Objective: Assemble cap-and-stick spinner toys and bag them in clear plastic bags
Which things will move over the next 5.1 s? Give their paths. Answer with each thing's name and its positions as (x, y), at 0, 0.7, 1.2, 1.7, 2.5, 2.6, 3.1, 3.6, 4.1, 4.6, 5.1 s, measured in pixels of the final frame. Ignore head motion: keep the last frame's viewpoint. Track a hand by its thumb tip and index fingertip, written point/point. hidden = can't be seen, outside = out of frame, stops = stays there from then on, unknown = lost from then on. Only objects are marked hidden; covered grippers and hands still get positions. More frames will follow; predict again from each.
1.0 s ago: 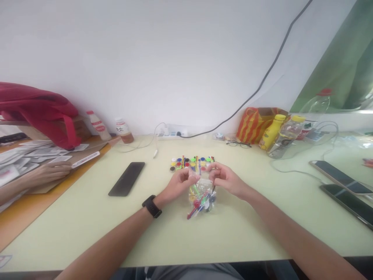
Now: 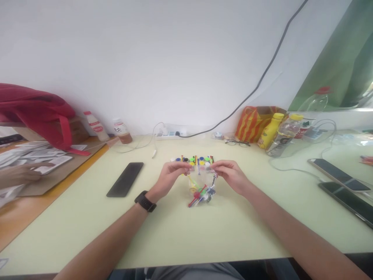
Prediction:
clear plastic bag of spinner toys: (202, 190) (201, 191) (201, 197) (199, 201) (201, 195) (202, 195) (200, 190) (200, 188) (200, 186) stops
left hand: (188, 169)/(192, 168) (195, 170)/(194, 168) (196, 172)/(196, 171) (196, 175)/(194, 179) (194, 175)/(194, 174) (193, 174)/(195, 172) (193, 171)/(194, 168) stops
right hand: (214, 169)/(210, 168) (209, 170)/(207, 165) (204, 173)/(205, 175) (205, 176)/(207, 178) (208, 174)/(206, 172) (209, 173)/(207, 170) (209, 171)/(205, 168) (209, 170)/(207, 167) (212, 169)/(209, 167) (208, 170)/(207, 169) (212, 169)/(208, 168)

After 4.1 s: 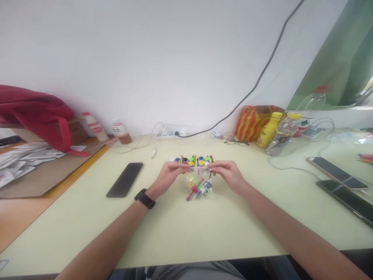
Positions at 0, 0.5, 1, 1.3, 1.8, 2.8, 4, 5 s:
clear plastic bag of spinner toys: (199, 185) (198, 184) (198, 183) (198, 184) (199, 190) (217, 204) (250, 154) (252, 155)
left hand: (188, 169)/(192, 168) (191, 170)/(192, 169) (190, 169)/(192, 168) (193, 172)/(193, 166) (201, 178)/(201, 180) (202, 191)/(200, 195) (201, 182)/(201, 189) (200, 181)/(200, 188)
right hand: (211, 169)/(208, 166) (207, 169)/(206, 168) (211, 168)/(207, 168) (207, 170)/(204, 168) (201, 177)/(200, 180) (220, 189)/(221, 192) (243, 159)/(247, 163) (221, 167)/(219, 167)

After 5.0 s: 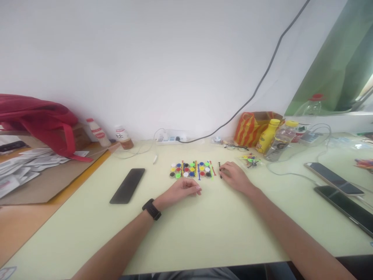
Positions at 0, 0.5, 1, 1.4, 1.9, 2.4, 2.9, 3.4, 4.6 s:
black plastic stick: (220, 170) (223, 168) (223, 165) (217, 169) (217, 174) (216, 174) (215, 178) (211, 193) (203, 195)
black plastic cap: (208, 174) (208, 174) (208, 174) (208, 174) (208, 174) (208, 174) (207, 179) (202, 192) (203, 191)
left hand: (201, 188)/(201, 193) (200, 186)/(200, 191) (204, 192)/(204, 197) (204, 192)/(202, 197) (203, 192)/(202, 198) (203, 193)/(202, 198) (201, 190)/(204, 180) (204, 198)/(203, 193) (206, 196)/(207, 191)
right hand: (222, 173)/(219, 172) (226, 171)/(223, 172) (227, 167)/(222, 163) (221, 169)/(219, 170) (220, 175)/(218, 175) (220, 175)/(217, 175) (218, 179)/(216, 181) (214, 189)/(212, 193) (209, 195)/(209, 193)

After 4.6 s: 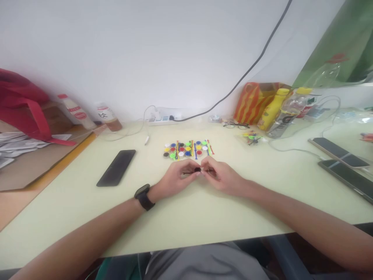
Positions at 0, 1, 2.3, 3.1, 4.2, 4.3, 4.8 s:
black plastic stick: (195, 171) (190, 177) (197, 161) (200, 173) (237, 154) (238, 155) (247, 157)
black plastic cap: (198, 170) (194, 174) (197, 165) (204, 175) hidden hidden (244, 158)
left hand: (201, 175)/(203, 170) (197, 178)/(199, 176) (195, 168)/(194, 164) (202, 182)/(202, 170) (199, 176)/(200, 175) stops
right hand: (205, 174)/(205, 172) (206, 172)/(200, 171) (204, 162)/(212, 173) (203, 178)/(205, 179) (243, 156)/(240, 156) (231, 157)/(230, 155) (212, 164)/(211, 159)

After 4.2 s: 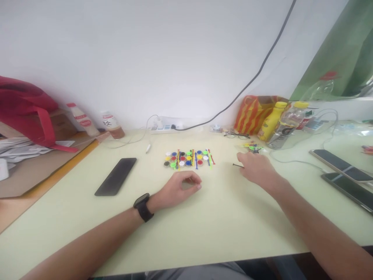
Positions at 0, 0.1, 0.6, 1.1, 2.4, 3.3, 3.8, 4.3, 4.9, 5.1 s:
black plastic stick: (239, 166) (240, 166) (247, 170) stops
red plastic stick: (212, 157) (212, 157) (212, 156) (216, 159) (225, 161) (216, 163) (211, 162) (210, 163) (209, 181) (209, 186)
red plastic cap: (200, 162) (200, 162) (200, 162) (200, 162) (200, 162) (200, 162) (200, 162) (200, 162) (201, 186) (201, 188)
right hand: (245, 167)/(242, 167) (233, 167)/(232, 166) (214, 174)/(212, 169) (215, 171)/(216, 167) (222, 158)/(214, 157) (217, 162)/(209, 161) (216, 164)/(208, 163) (216, 165)/(207, 165) (218, 179)/(215, 183) (219, 183)/(216, 188)

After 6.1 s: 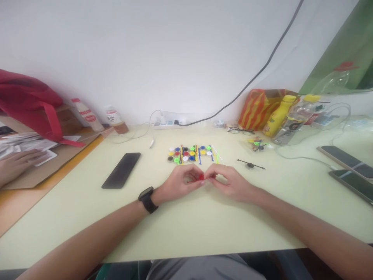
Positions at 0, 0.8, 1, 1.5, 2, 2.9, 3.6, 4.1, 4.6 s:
left hand: (206, 183)/(206, 179) (204, 188)/(204, 186) (203, 188)/(204, 188) (204, 189)/(204, 191) (205, 181)/(207, 178) (203, 177)/(202, 174) stops
right hand: (212, 180)/(207, 182) (214, 183)/(210, 183) (213, 182)/(210, 182) (211, 182)/(209, 183) (215, 168)/(210, 165) (210, 174)/(214, 175) (211, 179)/(223, 177) stops

